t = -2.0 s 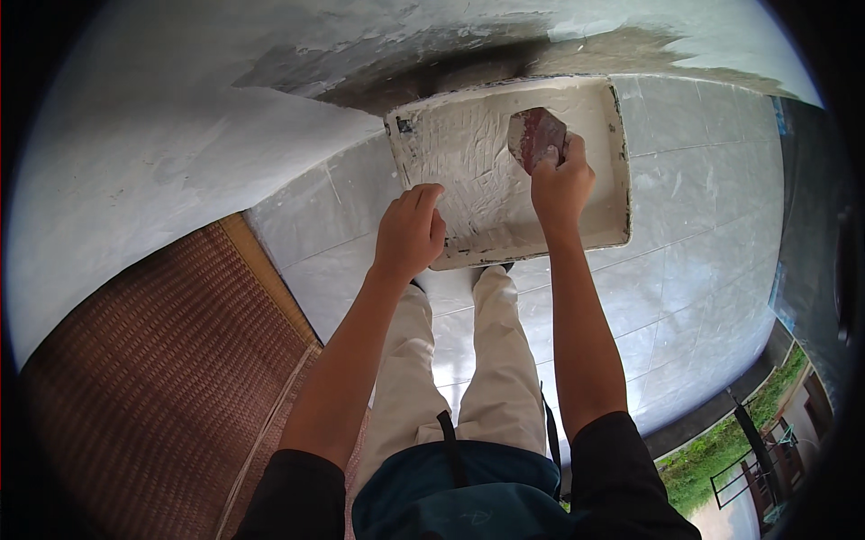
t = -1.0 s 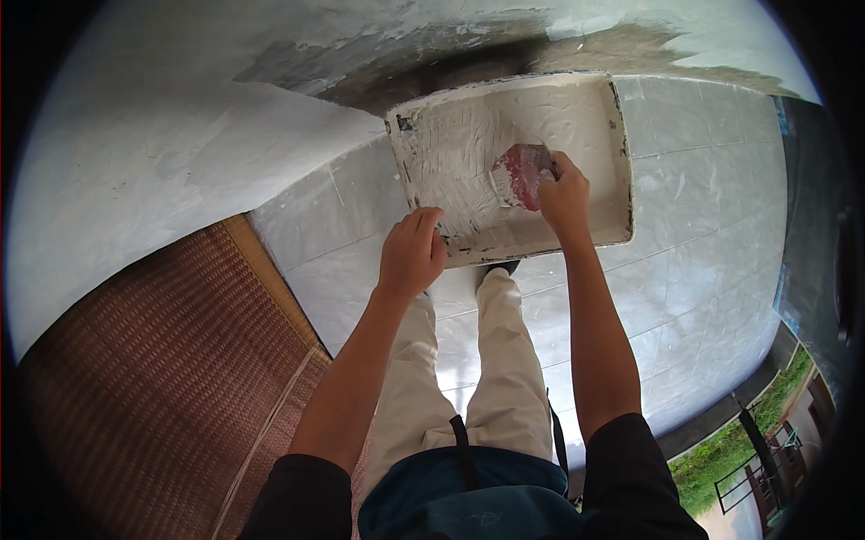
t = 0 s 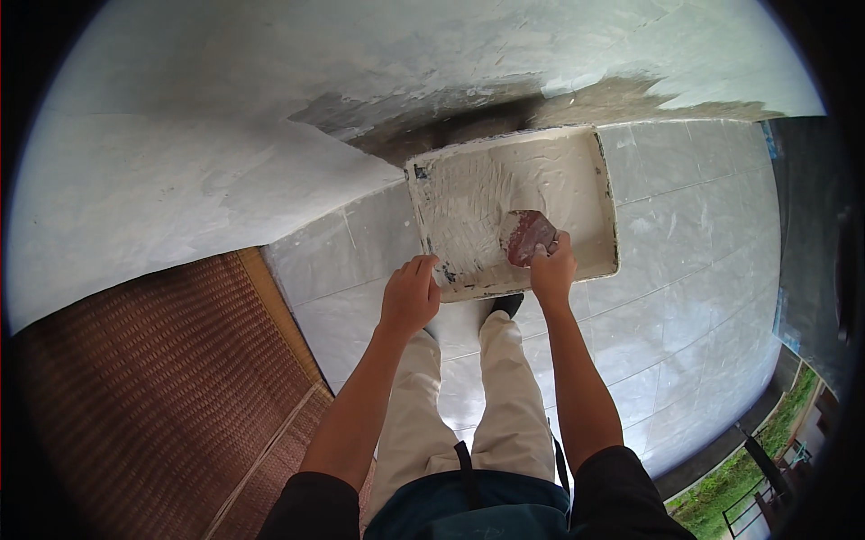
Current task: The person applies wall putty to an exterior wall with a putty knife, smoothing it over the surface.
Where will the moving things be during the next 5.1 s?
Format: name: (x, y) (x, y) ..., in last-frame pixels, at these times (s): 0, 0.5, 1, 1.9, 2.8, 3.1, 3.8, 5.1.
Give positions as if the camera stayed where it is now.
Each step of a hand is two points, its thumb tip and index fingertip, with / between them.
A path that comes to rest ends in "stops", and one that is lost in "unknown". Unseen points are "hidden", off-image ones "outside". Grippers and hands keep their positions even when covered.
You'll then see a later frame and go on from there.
red putty scraper: (528, 236) (553, 210) outside hidden hidden hidden hidden hidden
left hand: (429, 282)/(435, 261) (416, 245)/(425, 206) (242, 4)/outside unknown
right hand: (540, 248)/(549, 232) (572, 232)/(568, 208) (740, 68)/outside unknown

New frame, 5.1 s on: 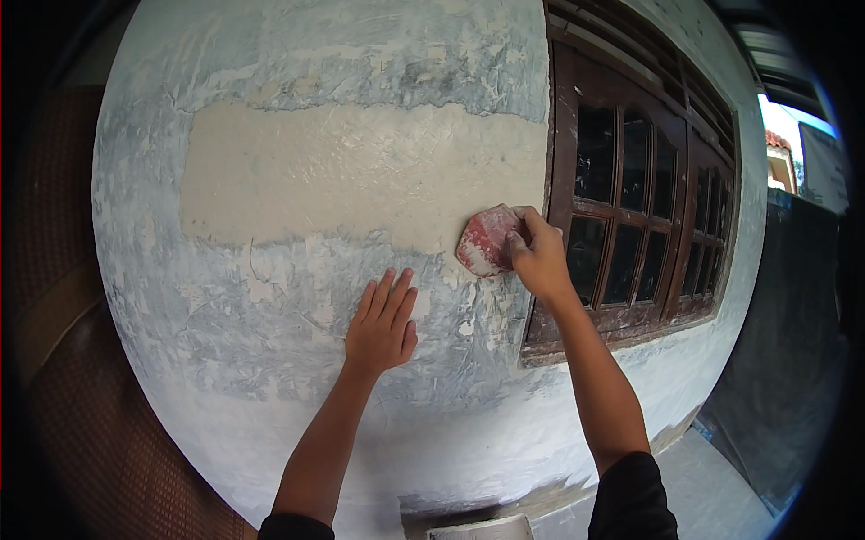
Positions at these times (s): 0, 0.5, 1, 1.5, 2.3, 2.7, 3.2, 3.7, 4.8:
red putty scraper: (489, 240) (505, 232) (529, 266) (506, 280) (518, 285) (485, 278) (495, 286) (523, 291) (499, 287)
right hand: (520, 232)/(518, 213) (530, 229)/(529, 211) (543, 267)/(544, 254) (530, 287)/(534, 274) (535, 291)/(541, 277) (509, 291)/(516, 278) (515, 294)/(525, 282) (532, 299)/(542, 288) (523, 294)/(530, 283)

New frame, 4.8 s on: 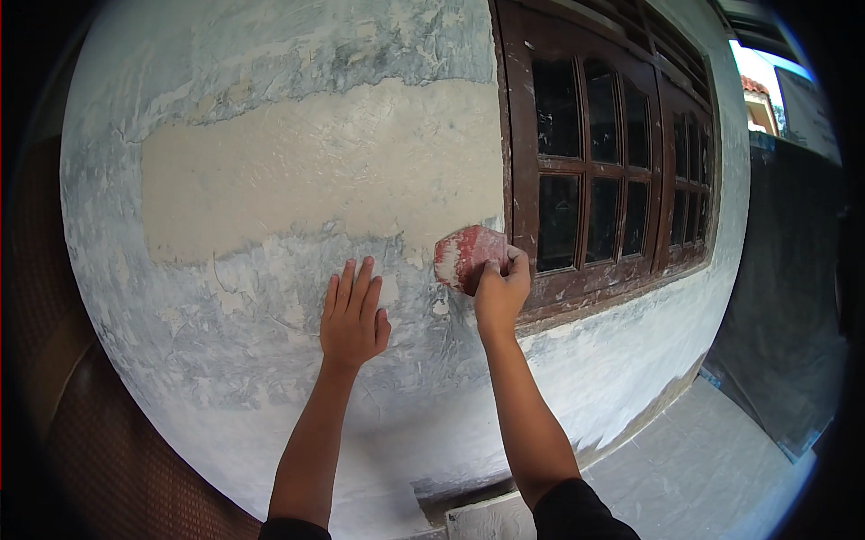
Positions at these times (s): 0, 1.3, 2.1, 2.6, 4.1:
red putty scraper: (470, 259) (502, 263) (517, 392) (522, 490) (511, 529)
left hand: (377, 310)/(376, 278) (380, 313)/(378, 280) (443, 437)/(448, 423) (481, 523)/(483, 517) outside
right hand: (496, 263)/(502, 251) (515, 271)/(521, 262) (532, 396)/(534, 389) (534, 491)/(537, 484) (518, 531)/(520, 526)

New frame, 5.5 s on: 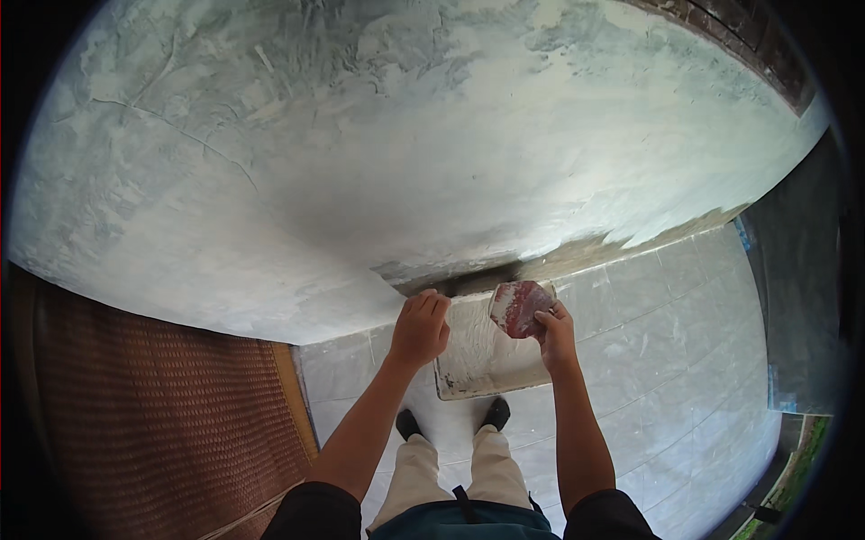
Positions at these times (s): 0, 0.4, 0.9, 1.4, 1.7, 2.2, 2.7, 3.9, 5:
red putty scraper: (522, 308) (533, 212) outside hidden hidden hidden outside hidden hidden
left hand: (440, 320)/(448, 304) (421, 227)/(433, 203) (331, 35)/outside outside outside outside outside outside outside
right hand: (536, 313)/(533, 300) (553, 236)/(557, 209) (553, 3)/outside unknown

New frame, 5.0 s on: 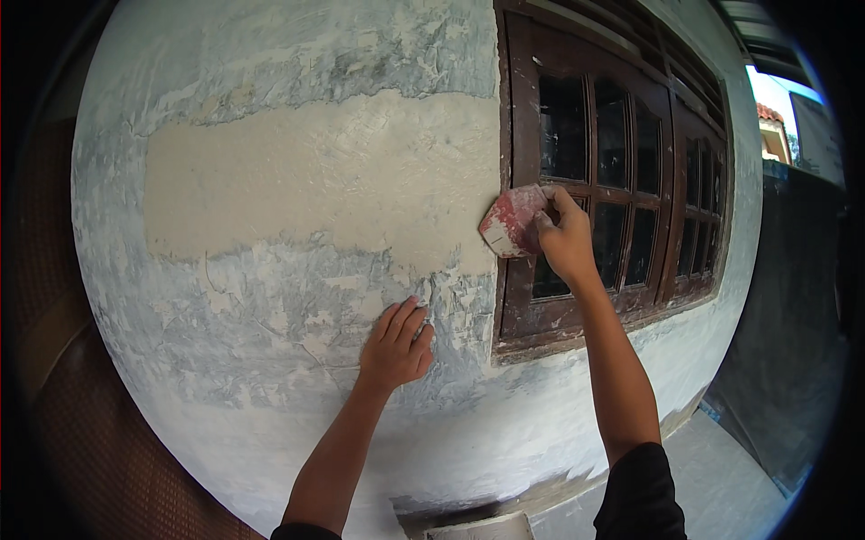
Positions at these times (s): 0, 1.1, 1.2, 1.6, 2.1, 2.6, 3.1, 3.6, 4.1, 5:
red putty scraper: (516, 221) (517, 233) (530, 229) (507, 240) (534, 242) (540, 245) (538, 245) (508, 264) (533, 288) (519, 276)
right hand: (536, 220)/(530, 202) (540, 229)/(536, 210) (549, 228)/(547, 208) (538, 234)/(533, 216) (551, 241)/(550, 226) (555, 245)/(554, 230) (552, 248)/(554, 236) (536, 265)/(536, 251) (546, 286)/(552, 274) (540, 277)/(544, 264)

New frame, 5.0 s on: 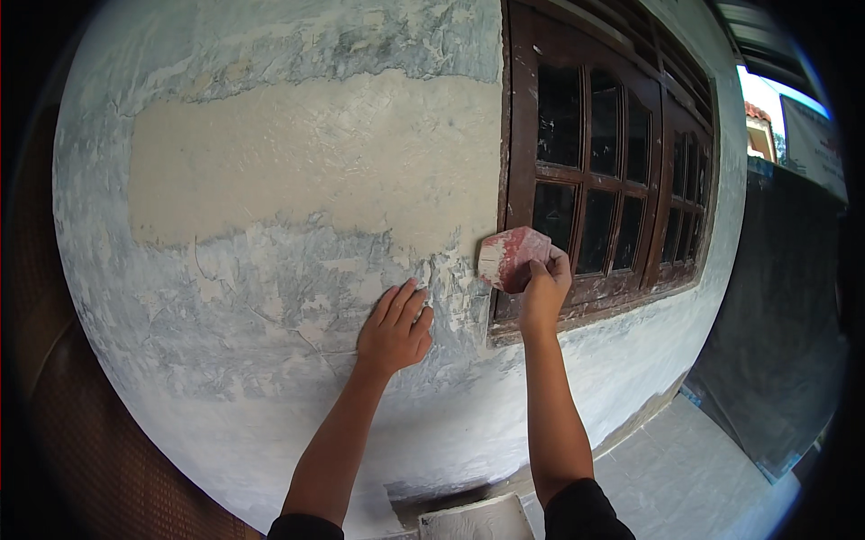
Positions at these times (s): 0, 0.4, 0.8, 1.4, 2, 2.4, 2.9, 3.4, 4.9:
red putty scraper: (514, 259) (499, 242) (530, 229) (543, 230) (537, 229) (519, 246) (519, 272) (521, 321) outside
left hand: (422, 324)/(426, 311) (424, 325)/(427, 310) (426, 325)/(429, 309) (426, 324)/(429, 311) (426, 325)/(429, 310) (428, 325)/(429, 309) (424, 327)/(427, 312) (426, 371)/(431, 356) outside
right hand: (535, 260)/(539, 247) (529, 240)/(529, 224) (544, 230)/(545, 215) (552, 230)/(556, 218) (555, 227)/(557, 215) (542, 244)/(543, 232) (537, 273)/(542, 264) (535, 328)/(540, 320) outside/(504, 536)

